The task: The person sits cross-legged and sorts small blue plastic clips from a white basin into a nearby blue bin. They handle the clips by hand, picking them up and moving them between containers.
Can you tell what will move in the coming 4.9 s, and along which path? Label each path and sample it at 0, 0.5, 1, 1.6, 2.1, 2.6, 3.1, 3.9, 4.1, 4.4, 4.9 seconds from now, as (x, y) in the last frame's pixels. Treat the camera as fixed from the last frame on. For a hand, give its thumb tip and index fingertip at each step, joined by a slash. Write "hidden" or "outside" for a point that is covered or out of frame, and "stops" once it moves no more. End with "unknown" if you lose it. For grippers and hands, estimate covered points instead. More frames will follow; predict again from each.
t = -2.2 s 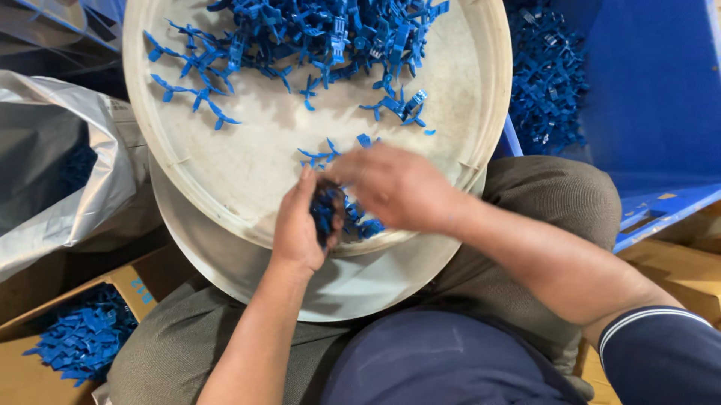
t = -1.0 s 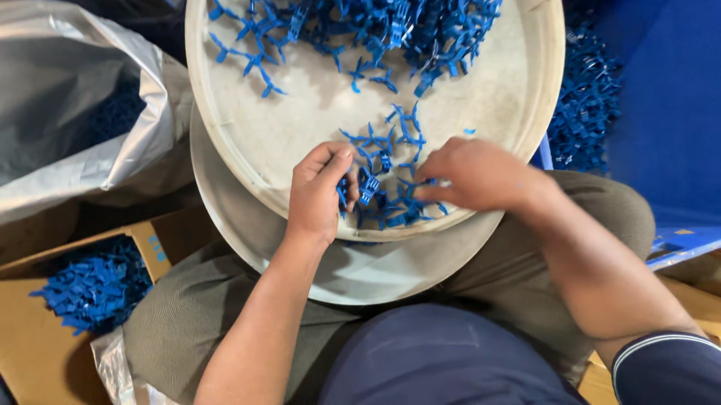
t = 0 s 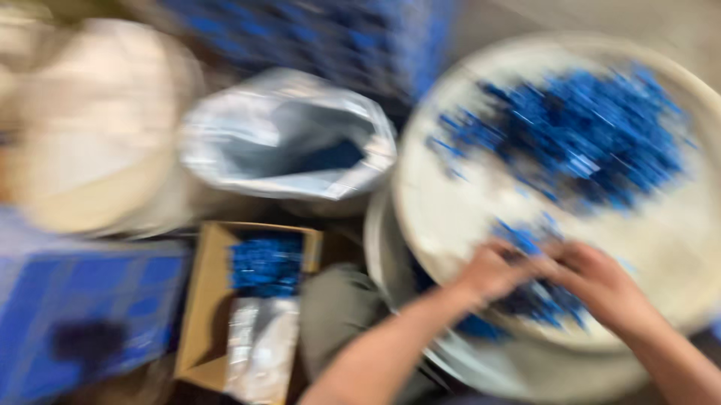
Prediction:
handful of blue plastic clips: (495, 268) (503, 268) (511, 268) (481, 256) (492, 242) (502, 229) (492, 215) (454, 226) hidden hidden hidden
small heap of blue plastic clips: (539, 287) (539, 287) (539, 287) (539, 287) (539, 287) (539, 287) (539, 287) (539, 287) (539, 287) (539, 287) (495, 275)
left hand: (545, 264)/(522, 259) (538, 264)/(525, 262) (530, 251)/(528, 260) (493, 229)/(498, 227) (502, 225)/(502, 232) (515, 233)/(504, 241) (504, 222)/(508, 224) (455, 202)/(458, 206) unknown
right hand: (545, 268)/(536, 260) (574, 242)/(562, 235) (586, 272)/(592, 270) (562, 246)/(582, 259) (562, 245)/(574, 244) (539, 263)/(553, 263) (523, 265)/(535, 262) (588, 251)/(596, 246) (640, 275)/(648, 274) (645, 295)/(660, 301) (528, 279)/(550, 238)

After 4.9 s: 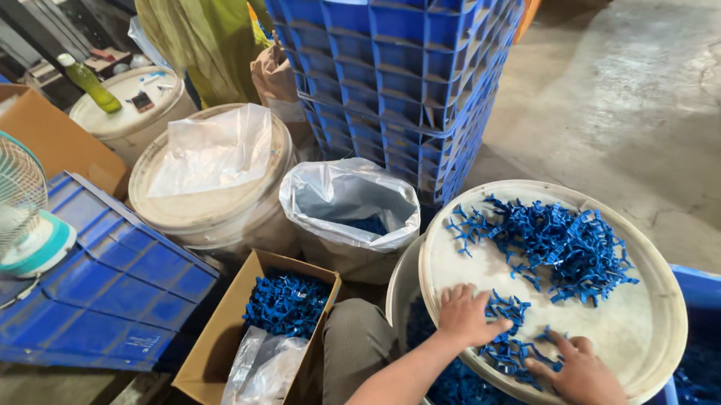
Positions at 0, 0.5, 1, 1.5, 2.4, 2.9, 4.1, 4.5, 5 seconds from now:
small heap of blue plastic clips: (510, 340) (507, 323) (507, 323) (528, 348) (512, 338) (500, 350) hidden hidden hidden
large pile of blue plastic clips: (558, 245) (558, 245) (558, 245) (558, 245) hidden hidden (610, 239) (604, 252) (581, 261)
left hand: (506, 323)/(485, 288) (512, 335)/(511, 305) (508, 330)/(513, 308) (519, 376)/(520, 366) (491, 289)/(485, 297) (486, 290)/(481, 294) (499, 243)/(497, 207) (493, 295)/(493, 265) (501, 332)/(498, 294)
right hand: (534, 362)/(553, 330) (497, 349)/(513, 315) (498, 346)/(497, 312) (548, 372)/(545, 360) (503, 345)/(507, 327) (500, 361)/(500, 349) (602, 305)/(636, 279) (544, 353)/(543, 328) (560, 343)/(566, 325)

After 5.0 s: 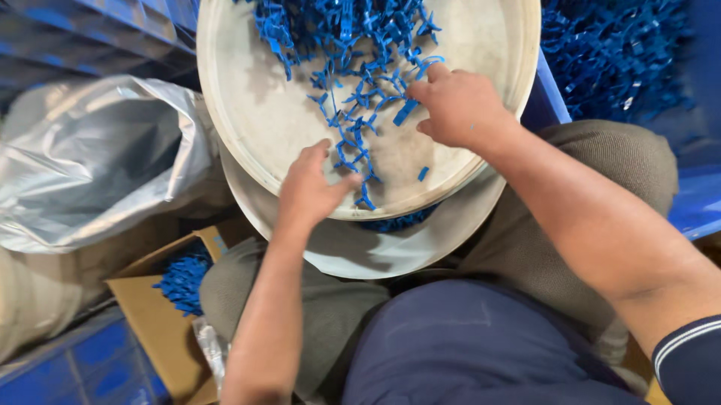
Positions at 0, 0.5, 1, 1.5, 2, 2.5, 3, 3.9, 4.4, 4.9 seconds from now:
handful of blue plastic clips: hidden (385, 140) hidden hidden hidden hidden (367, 131) (353, 126) (388, 151) (387, 151)
left hand: (363, 179)/(331, 137) (400, 165)/(378, 117) (395, 144)/(400, 145) (365, 124)/(374, 131) (386, 129)/(386, 124) (371, 135)/(371, 131) (376, 133)/(369, 124) (371, 134)/(360, 107) (399, 160)/(401, 142) (399, 161)/(396, 160)
right hand: (423, 126)/(417, 96) (407, 139)/(406, 125) (409, 102)/(423, 96) (408, 122)/(414, 106) (411, 148)/(417, 133) (409, 137)/(406, 123) (416, 129)/(420, 116) (387, 146)/(389, 117) (392, 141)/(400, 120) (391, 132)/(398, 132)

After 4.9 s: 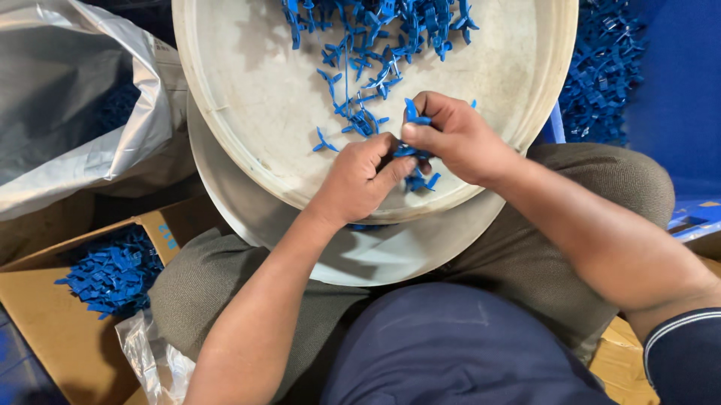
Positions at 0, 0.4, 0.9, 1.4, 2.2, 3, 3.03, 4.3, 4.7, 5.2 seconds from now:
handful of blue plastic clips: (400, 152) (387, 142) (380, 128) (382, 135) (395, 150) (354, 124) (349, 121) (264, 115) (252, 119) (322, 128)
left hand: (414, 164)/(407, 163) (394, 140)/(393, 152) (373, 126)/(375, 124) (378, 132)/(384, 134) (401, 155)/(399, 166) (371, 131)/(372, 131) (367, 128)/(369, 131) (235, 77)/(263, 77) (219, 76)/(245, 81) (330, 106)/(330, 110)
right hand: (406, 132)/(411, 132) (435, 117)/(447, 109) (400, 150)/(387, 127) (407, 141)/(399, 135) (409, 164)/(409, 162) (442, 76)/(435, 93) (446, 73)/(438, 88) (396, 157)/(384, 132) (442, 130)/(442, 112) (407, 117)/(419, 111)

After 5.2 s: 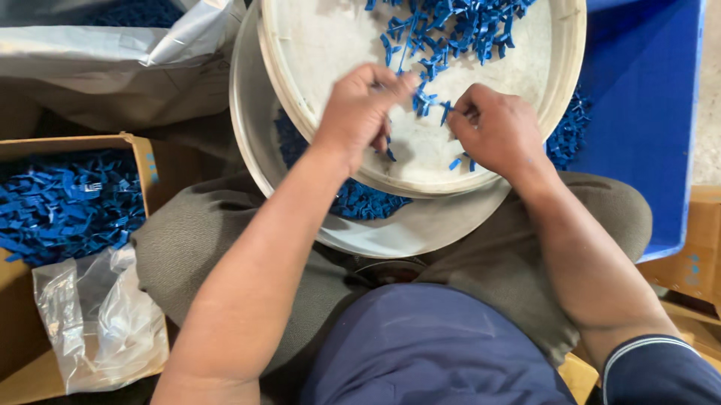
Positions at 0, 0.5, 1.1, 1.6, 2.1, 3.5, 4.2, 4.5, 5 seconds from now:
handful of blue plastic clips: (386, 101) (420, 126) (409, 92) (409, 73) (415, 131) (415, 125) (354, 43) (369, 77) (389, 123)
left hand: (413, 79)/(398, 88) (423, 133)/(419, 136) (411, 75)/(419, 79) (415, 87)/(395, 105) (407, 146)/(394, 149) (420, 126)/(409, 134) (381, 25)/(381, 40) (409, 42)/(397, 83) (407, 108)/(411, 101)
right hand: (452, 118)/(461, 116) (435, 148)/(444, 145) (436, 111)/(433, 120) (429, 133)/(440, 128) (467, 157)/(466, 129) (432, 157)/(433, 146) (439, 93)/(444, 58) (391, 159)/(393, 116) (448, 161)/(454, 128)

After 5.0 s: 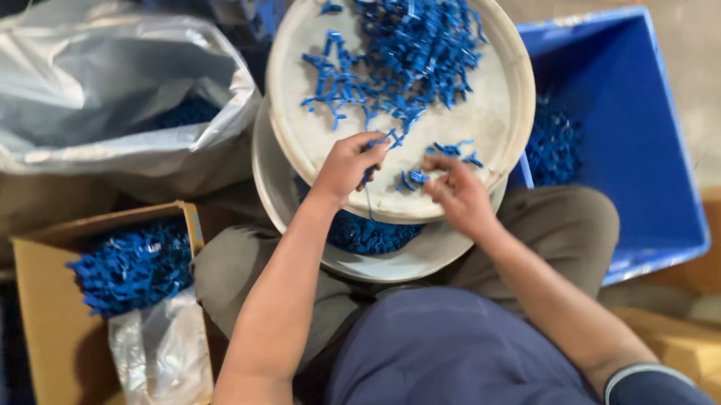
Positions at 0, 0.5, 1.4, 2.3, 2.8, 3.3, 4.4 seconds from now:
handful of blue plastic clips: (372, 158) (382, 175) (370, 171) (374, 180) (389, 179) hidden (384, 173)
tangled cluster of blue plastic clips: (413, 179) (419, 157) (415, 162) (413, 161) (413, 161) (413, 161) (401, 163)
left hand: (383, 144)/(388, 138) (392, 182)/(393, 177) (385, 170)/(386, 170) (387, 161)/(389, 156) (408, 175)/(407, 181) (403, 172)/(401, 184) (405, 173)/(400, 157)
right hand: (423, 182)/(425, 155) (422, 173)/(420, 149) (430, 162)/(436, 148) (441, 167)/(439, 171) (419, 178)/(415, 184) (417, 181)/(415, 186) (408, 165)/(408, 163)

